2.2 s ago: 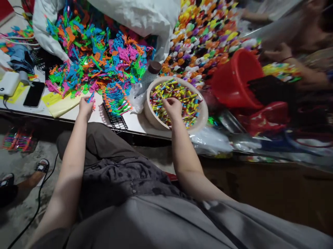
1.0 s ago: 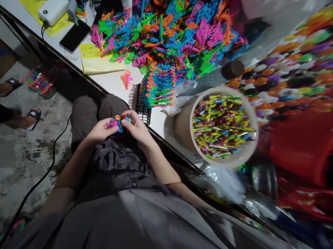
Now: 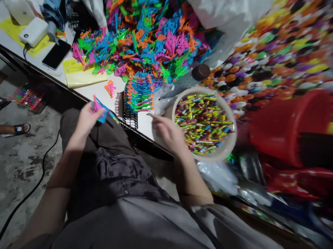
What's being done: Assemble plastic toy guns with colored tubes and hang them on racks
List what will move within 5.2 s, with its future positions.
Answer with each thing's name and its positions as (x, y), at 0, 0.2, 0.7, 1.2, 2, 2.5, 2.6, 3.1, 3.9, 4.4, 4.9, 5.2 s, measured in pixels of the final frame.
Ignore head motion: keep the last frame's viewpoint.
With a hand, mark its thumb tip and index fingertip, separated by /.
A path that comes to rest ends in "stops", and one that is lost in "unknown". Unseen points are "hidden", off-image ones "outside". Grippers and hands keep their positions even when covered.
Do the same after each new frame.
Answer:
blue and pink toy gun: (100, 111) (94, 82) (97, 83) stops
blue and yellow tube: (114, 118) (102, 89) (104, 88) (106, 88) (106, 88) (106, 88) (106, 88) (106, 88) hidden hidden hidden hidden
orange and pink toy gun: (110, 89) (110, 89) (114, 83) (109, 100) (100, 136) (105, 134) (106, 134) (107, 133) (108, 84) stops
yellow and gold tube: hidden hidden hidden hidden (119, 139) (123, 133) (124, 134) (124, 135) (106, 96) stops
blue and green toy gun: hidden hidden hidden hidden hidden hidden hidden hidden hidden hidden (116, 102) (112, 126)
yellow tube: hidden hidden hidden hidden hidden hidden hidden hidden hidden hidden (181, 114) (132, 126)
left hand: (106, 107)/(100, 106) (98, 83)/(93, 77) (115, 94)/(114, 84) (118, 86)/(119, 85) (103, 134)/(107, 130) (111, 136)/(109, 131) (111, 136)/(109, 131) (112, 135)/(110, 132) (113, 71)/(112, 59) (157, 53)/(159, 47) (124, 95)/(115, 94) (119, 126)/(110, 121)
right hand: (157, 125)/(150, 119) (175, 126)/(176, 120) (174, 128)/(174, 127) unknown

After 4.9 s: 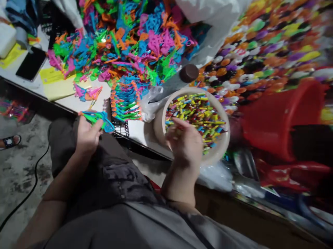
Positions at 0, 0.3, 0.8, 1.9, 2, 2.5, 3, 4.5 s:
blue and green toy gun: (98, 120) (99, 145) (99, 149) hidden hidden hidden (95, 97) (95, 97)
yellow tube: (170, 122) (122, 136) (121, 142) (100, 105) stops
pink and blue toy gun: hidden hidden hidden (124, 64) (126, 58) (85, 78) (101, 149) (79, 100)
yellow-green tube: hidden hidden hidden hidden hidden hidden (117, 149) (96, 107)
left hand: (103, 117)/(95, 113) (103, 147)/(95, 141) (102, 153)/(95, 146) (122, 72)/(123, 65) (126, 69)/(125, 65) (86, 82)/(88, 84) (104, 151)/(100, 143) (86, 102)/(79, 95)
right hand: (183, 127)/(169, 120) (109, 149)/(109, 138) (106, 156)/(106, 151) (165, 132)/(166, 128) (165, 130)/(167, 130) (201, 121)/(198, 130) (118, 151)/(118, 147) (184, 120)/(184, 115)

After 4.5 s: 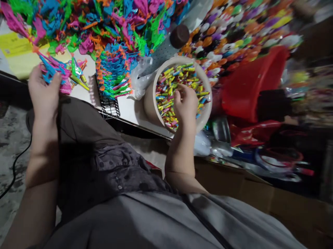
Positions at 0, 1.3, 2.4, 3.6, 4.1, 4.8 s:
pink and blue toy gun: (56, 73) hidden (63, 72) stops
blue and green toy gun: hidden hidden (85, 140) (90, 135) (92, 136) (87, 135)
bright yellow tube: hidden (176, 101) hidden (108, 127) (106, 127) (99, 129)
green and orange toy gun: hidden outside (88, 148) (83, 127) (85, 128) (78, 127)
left hand: (65, 75)/(55, 67) outside (72, 151)/(76, 140) (86, 136)/(82, 129) (89, 138)/(83, 129) (83, 136)/(77, 129)
right hand: (174, 92)/(173, 87) (173, 95)/(173, 95) (80, 139)/(86, 137) (105, 136)/(99, 131) (98, 137)/(97, 131) (93, 137)/(89, 135)

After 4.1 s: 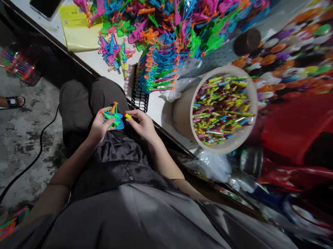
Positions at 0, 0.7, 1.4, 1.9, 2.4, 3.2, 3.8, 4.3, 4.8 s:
blue and green toy gun: (113, 120) (108, 118) (118, 53) (118, 53) (118, 53) hidden hidden hidden hidden
bright yellow tube: (128, 116) (120, 116) (128, 67) (128, 67) (128, 67) (128, 67) (128, 67) (128, 67) hidden
green and orange toy gun: (114, 108) (107, 105) (98, 114) (111, 101) (112, 104) (124, 110) (125, 113) (115, 91) (95, 54)
blue and gold tube: hidden hidden hidden hidden (217, 103) (141, 110) (139, 113) (130, 101) (103, 65)
left hand: (116, 118)/(110, 110) (110, 115)/(104, 107) (95, 110)/(94, 110) (115, 100)/(106, 94) (116, 100)/(109, 94) (130, 110)/(121, 99) (131, 112)/(123, 103) (121, 90)/(115, 84) (102, 55)/(93, 46)
right hand: (125, 120)/(125, 114) (121, 119)/(116, 116) (203, 76)/(204, 73) (180, 111)/(179, 110) (214, 101)/(213, 98) (143, 111)/(138, 105) (140, 112)/(135, 111) (138, 98)/(133, 97) (122, 25)/(125, 16)

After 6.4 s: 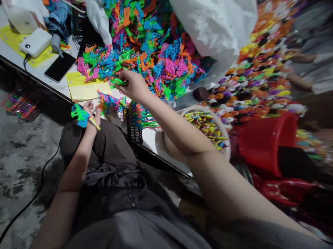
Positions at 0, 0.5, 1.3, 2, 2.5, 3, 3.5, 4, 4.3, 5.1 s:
blue and green toy gun: (80, 115) (56, 116) hidden hidden (61, 111) (103, 97) (108, 108) stops
bright yellow tube: (94, 124) (55, 124) hidden hidden (53, 98) hidden hidden hidden hidden hidden
green and pink toy gun: (118, 82) (140, 138) (115, 137) (101, 136) (180, 150) (176, 136) (189, 135) (138, 147) (123, 147) (115, 149)
yellow and red tube: hidden hidden hidden hidden hidden hidden hidden (136, 144) (129, 142) (131, 151)
left hand: (97, 107)/(92, 102) (63, 143)/(67, 140) unknown
right hand: (117, 87)/(116, 83) (132, 142)/(134, 139) unknown

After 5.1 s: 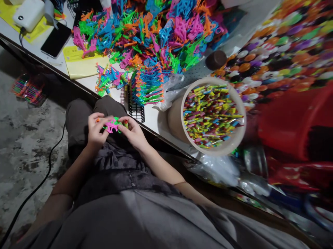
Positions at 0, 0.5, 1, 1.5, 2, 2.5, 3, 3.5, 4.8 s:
green and pink toy gun: (112, 125) (106, 123) (107, 123) (108, 119) (107, 98) (106, 76) stops
left hand: (110, 126)/(109, 116) (109, 122)/(107, 118) (111, 123)/(107, 117) (116, 121)/(110, 116) unknown
right hand: (119, 125)/(119, 121) (119, 122)/(120, 120) (118, 122)/(118, 119) (121, 126)/(120, 123) (155, 99)/(162, 94) (155, 92)/(159, 92) (155, 93)/(162, 91) (176, 121)/(184, 114) unknown

